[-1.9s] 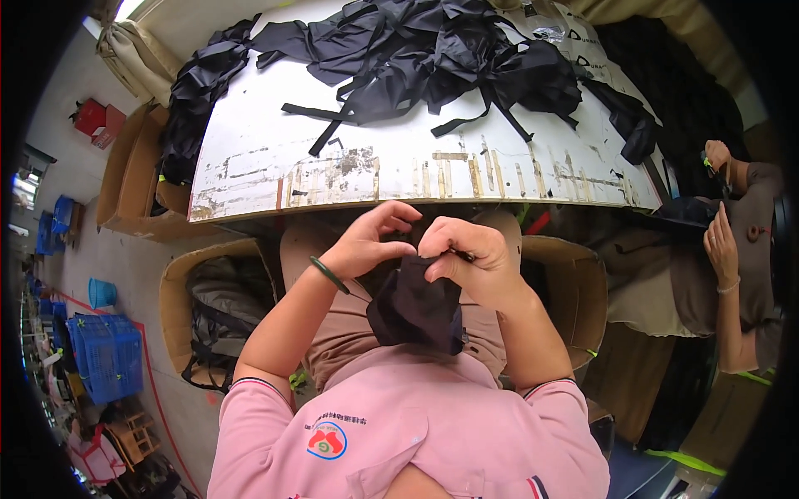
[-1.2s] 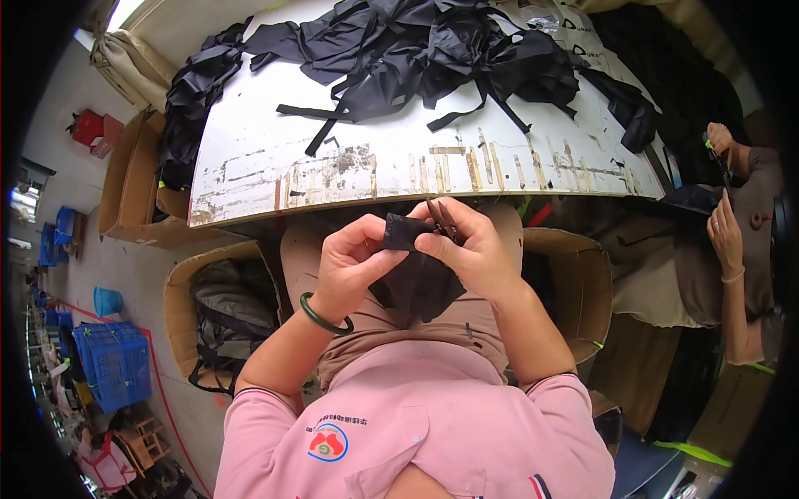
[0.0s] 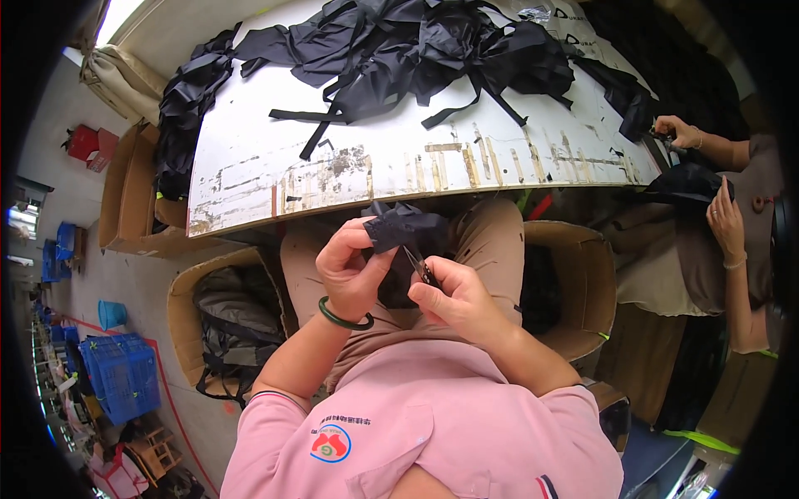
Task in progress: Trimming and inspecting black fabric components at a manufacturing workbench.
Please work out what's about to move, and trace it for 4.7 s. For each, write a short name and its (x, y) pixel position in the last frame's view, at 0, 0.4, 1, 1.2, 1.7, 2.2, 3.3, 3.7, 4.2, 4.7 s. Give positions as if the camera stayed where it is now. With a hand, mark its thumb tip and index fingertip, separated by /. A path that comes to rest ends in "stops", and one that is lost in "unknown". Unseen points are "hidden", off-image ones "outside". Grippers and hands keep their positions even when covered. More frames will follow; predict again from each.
metal thread snips: (421, 267) (420, 264) (425, 266) (431, 266) (444, 279) (444, 284) (439, 307) (439, 305) (444, 277) (450, 283)
black fabric piece: (406, 240) (405, 241) (407, 246) (409, 251) (410, 289) (413, 296) (396, 337) (396, 337) (418, 281) (421, 289)
left hand: (392, 249)/(383, 243) (400, 258)/(396, 253) (401, 266)/(399, 263) (400, 268)/(398, 265) (404, 289)/(404, 281) (411, 298)/(411, 291) (393, 327)/(405, 321) (399, 331)/(411, 325) (422, 278)/(422, 270) (426, 286)/(426, 279)
right hand: (410, 291)/(423, 299) (401, 283)/(425, 280) (407, 282)/(424, 281) (413, 282)/(433, 285) (437, 306)/(460, 296) (435, 306)/(459, 294) (439, 333)/(457, 311) (439, 331)/(458, 308) (436, 303)/(461, 281) (440, 308)/(464, 288)

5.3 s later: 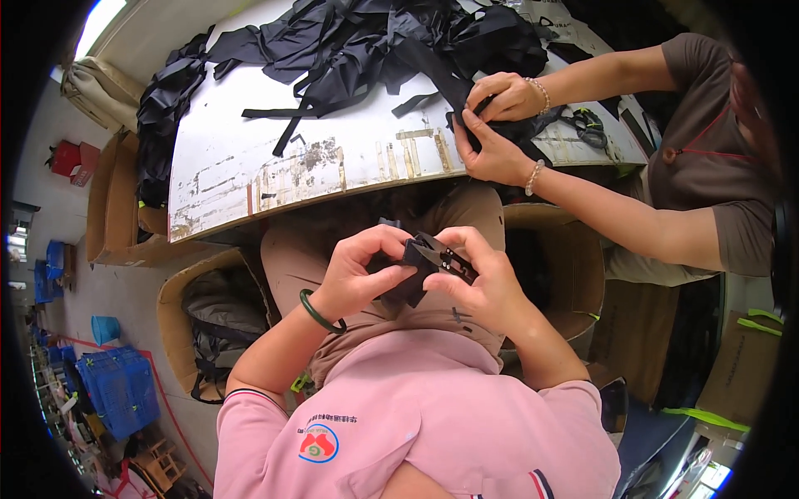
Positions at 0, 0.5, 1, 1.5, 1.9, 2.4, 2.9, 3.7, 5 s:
metal thread snips: (446, 259) (621, 307) (621, 324) (493, 296) (463, 183) (452, 68) (388, 225) (427, 227) (423, 237)
black fabric piece: (409, 269) (512, 276) (538, 297) (527, 261) hidden hidden hidden hidden hidden
black fabric piece: hidden (453, 116) (473, 115) (438, 117) (326, 105) (221, 183) (324, 244) (367, 240) (362, 239)
left hand: (409, 274)/(409, 266) (432, 175)/(446, 179) (432, 113)/(416, 95) (359, 106)/(390, 106) (254, 115)/(290, 95) (162, 179)/(180, 162) (330, 225)/(348, 245) (353, 259)/(383, 236) (352, 253)/(368, 226)
right hand: (423, 280)/(444, 262) (594, 318)/(614, 313) (613, 329)/(625, 323) (499, 298)/(482, 282) (461, 180)/(440, 157) (424, 77)/(420, 61) (372, 259)/(375, 249) (408, 250)/(410, 244) (393, 257)/(400, 252)

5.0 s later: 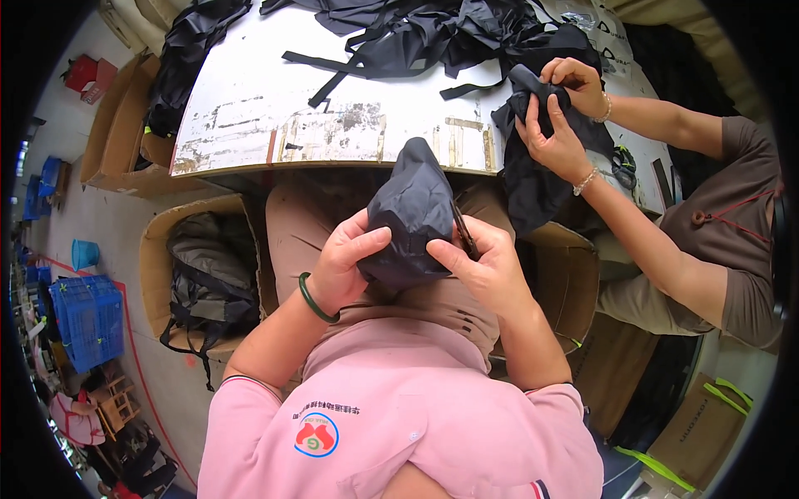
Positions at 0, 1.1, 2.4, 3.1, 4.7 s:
metal thread snips: (464, 233) (450, 229) (446, 271) (447, 277) (441, 279)
black fabric piece: (409, 222) (409, 284) (416, 258) stops
left hand: (386, 232)/(406, 206) (417, 282)/(434, 247) (411, 261)/(419, 244) (412, 262)/(419, 248) (405, 267)/(419, 255)
right hand: (430, 247)/(435, 242) (439, 259)/(413, 257) (433, 295)/(459, 272) (431, 305)/(457, 282) (428, 304)/(455, 285)

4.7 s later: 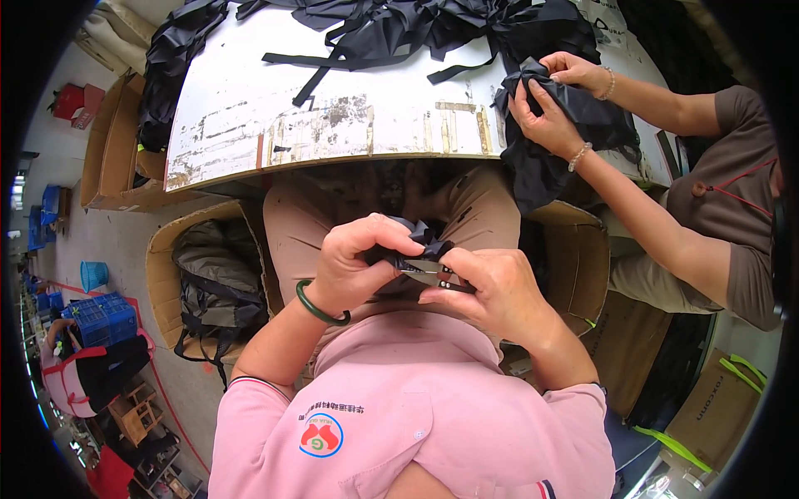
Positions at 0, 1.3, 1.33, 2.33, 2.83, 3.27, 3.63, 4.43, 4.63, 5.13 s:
metal thread snips: (439, 273) (466, 261) (473, 253) (641, 310) (604, 304) (534, 233) (558, 217) (436, 145) (489, 73) (529, 41)
black fabric piece: (412, 252) (416, 258) (417, 258) (542, 290) (562, 292) hidden hidden hidden hidden hidden
black fabric piece: hidden hidden hidden (523, 58) (510, 76) (431, 66) (362, 100) (306, 197) (326, 122) (347, 44)
left hand: (402, 263)/(415, 250) (406, 268)/(417, 254) (407, 267)/(415, 246) (456, 121)/(454, 102) (479, 59)/(478, 57) (299, 25)/(318, 20) (198, 61)/(242, 43) (189, 73)/(210, 62) (203, 7)/(227, 8) outside
right hand: (428, 301)/(455, 278) (444, 285)/(468, 271) (446, 281)/(470, 266) (624, 311)/(632, 315) (598, 310)/(602, 306) (515, 226)/(518, 208) (507, 182)/(528, 155) (364, 199)/(385, 170) (427, 118)/(437, 107) (484, 46)/(481, 64)

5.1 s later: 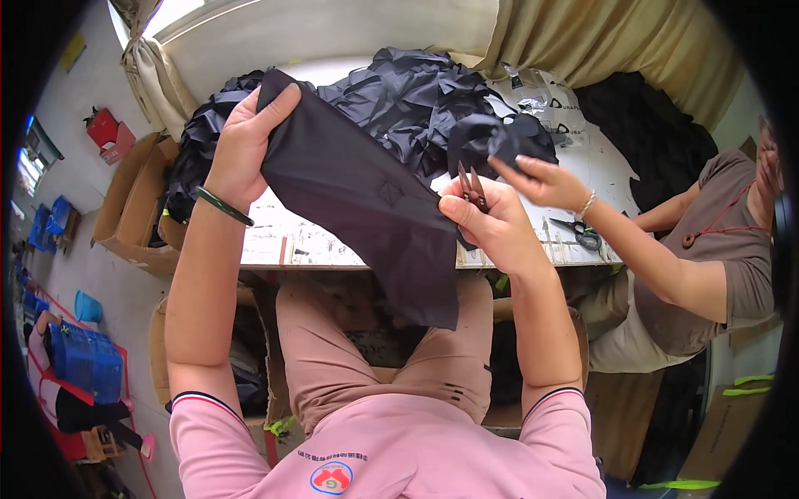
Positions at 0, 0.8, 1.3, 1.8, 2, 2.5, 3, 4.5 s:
metal thread snips: (473, 191) (464, 275) (445, 295) (444, 297) (502, 297) hidden hidden (459, 294)
black fabric piece: (368, 202) (382, 291) (380, 318) (381, 320) (409, 308) (560, 356) (524, 375) hidden
black fabric piece with strap loop: (489, 143) (489, 143) (489, 143) (489, 143) (489, 143) (507, 215) (546, 250) (433, 315)
left hand: (291, 92)/(302, 92) (321, 254)/(391, 261) (369, 301)/(387, 291) (364, 304)/(387, 297) (365, 276)/(383, 278) (461, 235)/(473, 213) (453, 232)/(436, 221) (416, 336)/(424, 298)
right hand: (445, 200)/(445, 209) (432, 271)/(427, 273) (422, 293)/(421, 303) (421, 298)/(421, 310) (483, 298)/(482, 306) (617, 370)/(620, 373) (577, 325)/(577, 320) (441, 296)/(435, 303)

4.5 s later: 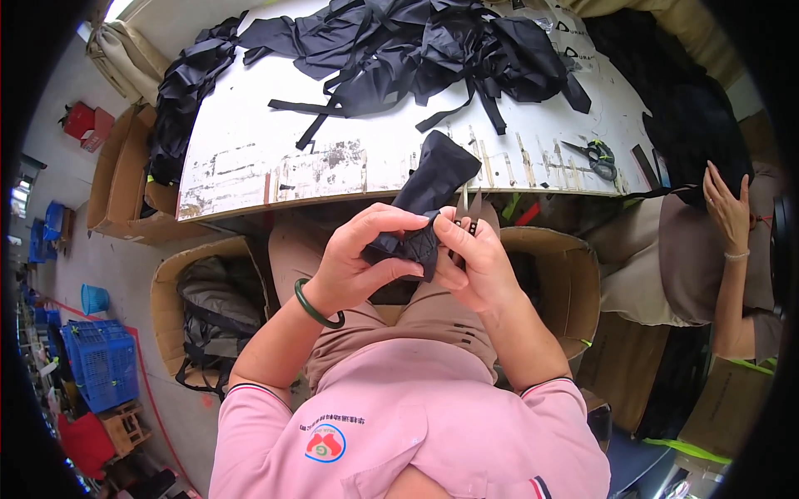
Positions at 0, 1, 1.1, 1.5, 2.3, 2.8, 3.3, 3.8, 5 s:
metal thread snips: (467, 216) (462, 245) (468, 246) (438, 269) (436, 267) (436, 269) (452, 265) (467, 252) (564, 150)
black fabric piece with strap loop: (427, 206) (412, 212) (407, 212) (406, 209) (409, 211) (412, 211) (413, 211) (429, 217) hidden
left hand: (418, 268)/(425, 221) (404, 272)/(415, 233) (399, 267)/(409, 231) (400, 255)/(399, 224) (400, 260)/(402, 232) (400, 261)/(402, 234) (405, 261)/(405, 236) (416, 279)/(419, 229) (365, 34)/(347, 28)
right hand: (445, 219)/(439, 228) (425, 265)/(429, 254) (431, 265)/(443, 243) (429, 287)/(450, 259) (426, 282)/(449, 263) (428, 283)/(451, 270) (436, 283)/(457, 267) (440, 268)/(440, 244) (555, 153)/(548, 147)

